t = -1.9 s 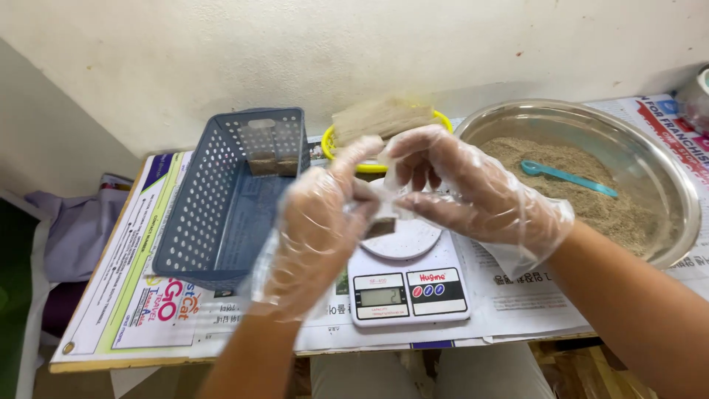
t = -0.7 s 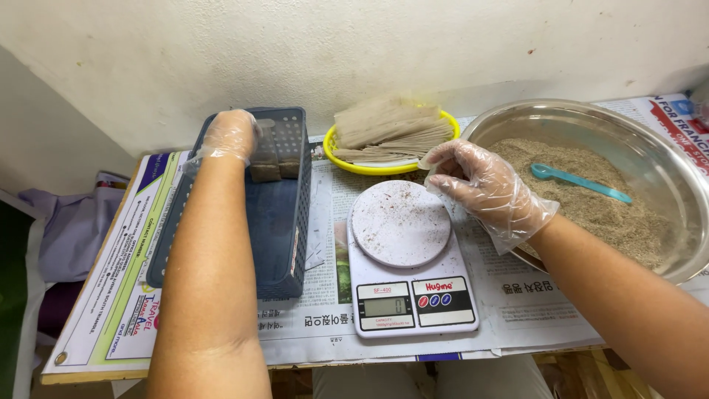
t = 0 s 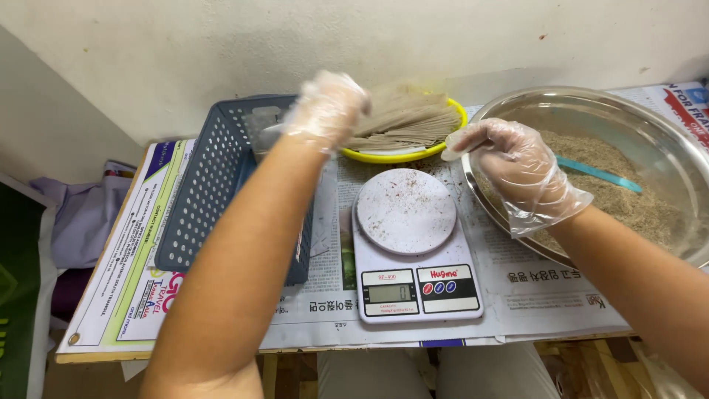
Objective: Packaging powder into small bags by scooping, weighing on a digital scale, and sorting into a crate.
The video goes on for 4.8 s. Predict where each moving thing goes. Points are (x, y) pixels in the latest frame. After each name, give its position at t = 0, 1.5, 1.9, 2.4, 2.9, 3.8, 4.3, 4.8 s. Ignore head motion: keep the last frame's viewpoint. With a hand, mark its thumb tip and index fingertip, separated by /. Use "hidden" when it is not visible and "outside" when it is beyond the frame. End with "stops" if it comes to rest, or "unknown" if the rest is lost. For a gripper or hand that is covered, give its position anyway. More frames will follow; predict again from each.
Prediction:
turquoise measuring spoon: (589, 171) (589, 171) (589, 171) hidden hidden hidden (569, 171) (580, 138)
small clear plastic bag: hidden hidden (379, 110) (510, 125) (534, 155) (523, 175) (485, 163) (491, 164)
left hand: (360, 104)/(364, 112) (375, 117)/(368, 108) (366, 116)/(358, 106) (487, 123)/(492, 122) (533, 167)/(510, 135) (512, 159)/(513, 171) (464, 155)/(469, 169) (473, 154)/(477, 171)
right hand: (486, 162)/(456, 150) (475, 175)/(474, 166) (476, 176)/(474, 167) (519, 144)/(525, 105) (548, 158)/(554, 163) (554, 148)/(542, 168) (570, 180)/(575, 173) (585, 143)/(581, 147)

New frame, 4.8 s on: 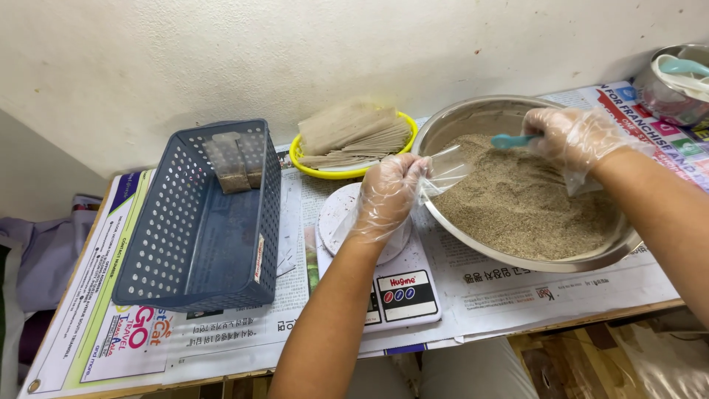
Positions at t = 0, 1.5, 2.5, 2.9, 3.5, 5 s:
turquoise measuring spoon: (527, 140) (546, 137) (538, 142) (524, 168) stops
small clear plastic bag: (442, 171) (500, 152) (467, 161) (462, 157) (378, 177) (375, 213)
left hand: (425, 163)/(430, 178) (486, 143)/(490, 155) (467, 165)/(469, 131) (460, 159)/(463, 125) (352, 175)/(353, 157) (365, 227)/(361, 206)
right hand: (531, 144)/(529, 148) (557, 144)/(535, 130) (550, 149)/(533, 140) (476, 154)/(466, 124) (389, 149)/(388, 139) (384, 172)/(401, 166)

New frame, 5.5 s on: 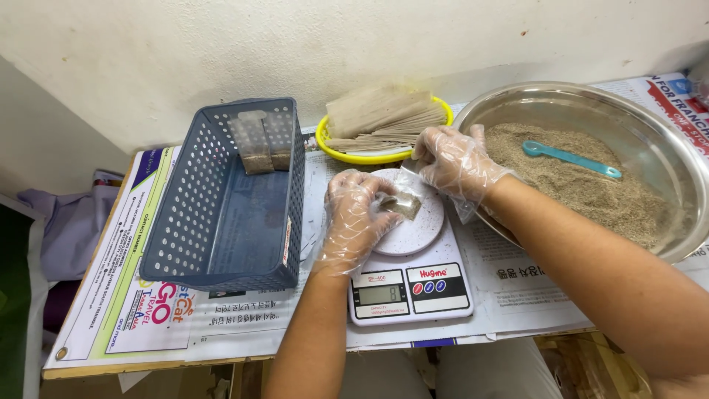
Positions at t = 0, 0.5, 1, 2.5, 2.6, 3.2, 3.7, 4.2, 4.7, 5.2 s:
small clear plastic bag: (404, 196) (411, 187) (283, 124) (258, 146) stops
small clear plastic bag: hidden hidden hidden hidden hidden hidden hidden (385, 106) (482, 141) (514, 147)
left hand: (399, 220)/(394, 193) (407, 186)/(375, 136) (271, 104)/(274, 77) (251, 94)/(266, 79) (266, 78)/(279, 64) (373, 128)/(377, 122) (368, 128)/(359, 119) (380, 102)/(366, 93) (469, 131)/(472, 134) (521, 174)/(505, 150)
right hand: (420, 175)/(421, 155) (415, 158)/(420, 152) (413, 173)/(403, 141) (416, 184)/(413, 173) (420, 178)/(415, 169) (478, 162)/(475, 159) (472, 157)/(463, 147) (467, 160)/(467, 153) (465, 167)/(475, 147) (507, 166)/(518, 161)

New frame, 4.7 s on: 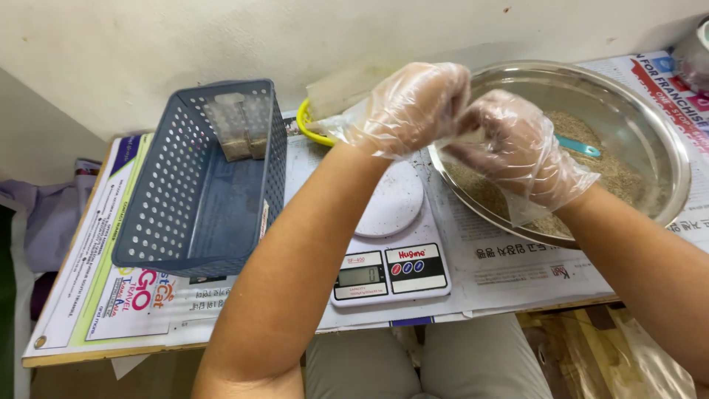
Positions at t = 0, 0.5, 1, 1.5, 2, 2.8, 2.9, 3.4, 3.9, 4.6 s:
turquoise measuring spoon: (571, 144) hidden hidden hidden (542, 142) (565, 115) (573, 117) (577, 118) (584, 91) (538, 104)
small clear plastic bag: (461, 124) (495, 128) (511, 143) (501, 137) (486, 125) (485, 123) (483, 125) (495, 121) (518, 104) (510, 124)
left hand: (449, 114)/(451, 117) (499, 156)/(484, 132) (490, 153)/(490, 147) (493, 149)/(490, 138) (456, 120)/(452, 140) (460, 117)/(448, 141) (458, 118)/(445, 141) (473, 108)/(460, 141) (490, 95)/(482, 126) (498, 131)/(520, 108)
right hand: (444, 151)/(455, 131) (484, 149)/(497, 144) (516, 126)/(520, 133) (515, 123)/(519, 165) (552, 140)/(556, 142) (583, 117)/(578, 120) (591, 118)/(574, 120) (596, 130)/(584, 118) (608, 97)/(593, 86) (577, 88)/(551, 95)

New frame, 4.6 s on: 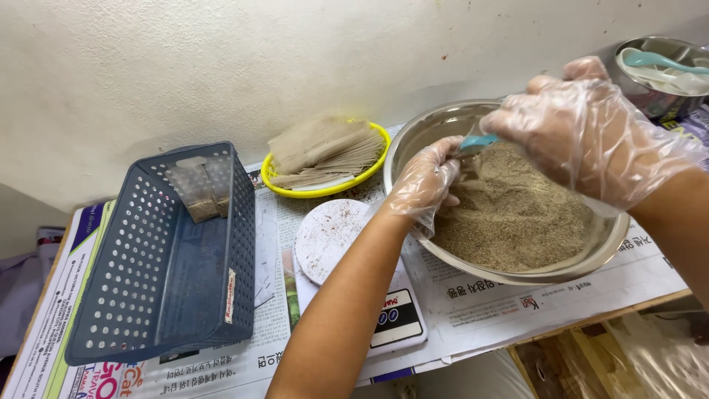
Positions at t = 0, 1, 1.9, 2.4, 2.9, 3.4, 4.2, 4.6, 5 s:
turquoise measuring spoon: (483, 141) (502, 164) (511, 163) stops
small clear plastic bag: (461, 162) (436, 156) (350, 197) (344, 234) (344, 235) (344, 235) (360, 222) (224, 130) (221, 197)
left hand: (454, 165)/(470, 141) (428, 155)/(439, 152) (308, 202)/(306, 177) (302, 215)/(313, 197) (312, 218)/(317, 202) (317, 224)/(317, 202) (344, 242)/(332, 197) (334, 228)/(316, 194) (301, 213)/(289, 196)
right hand: (515, 126)/(494, 132) (497, 157)/(499, 142) (360, 178)/(357, 169) (356, 204)/(355, 196) (366, 199)/(373, 183) (364, 200)/(375, 188) (369, 191)/(359, 175) (236, 75)/(208, 78) (217, 176)/(212, 190)

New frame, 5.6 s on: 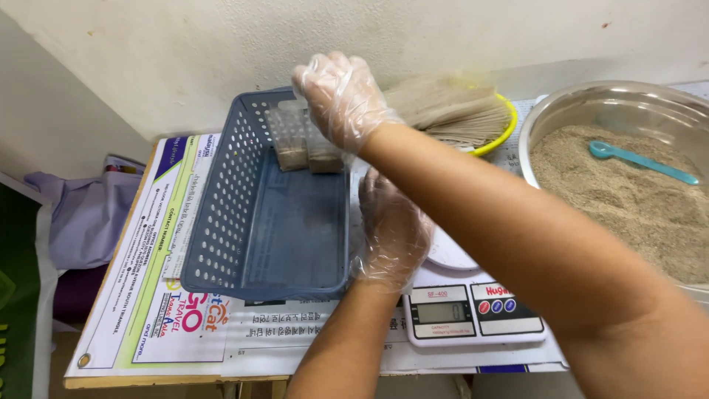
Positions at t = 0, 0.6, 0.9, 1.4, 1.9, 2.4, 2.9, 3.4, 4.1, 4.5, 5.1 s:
turquoise measuring spoon: (641, 162) (641, 162) (641, 162) (641, 162) (641, 162) (641, 162) (641, 162) (641, 162) (641, 162) (641, 162) (621, 163)
small clear plastic bag: hidden hidden hidden hidden hidden hidden (540, 135) (568, 183) (553, 207) (566, 191) (550, 183)
left hand: (421, 196)/(409, 166) (419, 164)/(427, 157) (438, 105)/(429, 112) (412, 118)/(411, 116) (412, 140)/(415, 131) (401, 118)/(412, 111) (496, 134)/(497, 174) (588, 211)/(548, 149) (532, 205)/(538, 192) (548, 191)/(558, 201) (526, 181)/(513, 207)
right hand: (324, 95)/(308, 89) (589, 210)/(549, 169) (565, 206)/(551, 175) (568, 202)/(559, 185) (562, 203)/(556, 192) (562, 204)/(554, 194) (576, 179)/(598, 126) (585, 203)/(581, 201) (569, 183)/(579, 209) (594, 168)/(588, 204) (632, 173)/(630, 175)

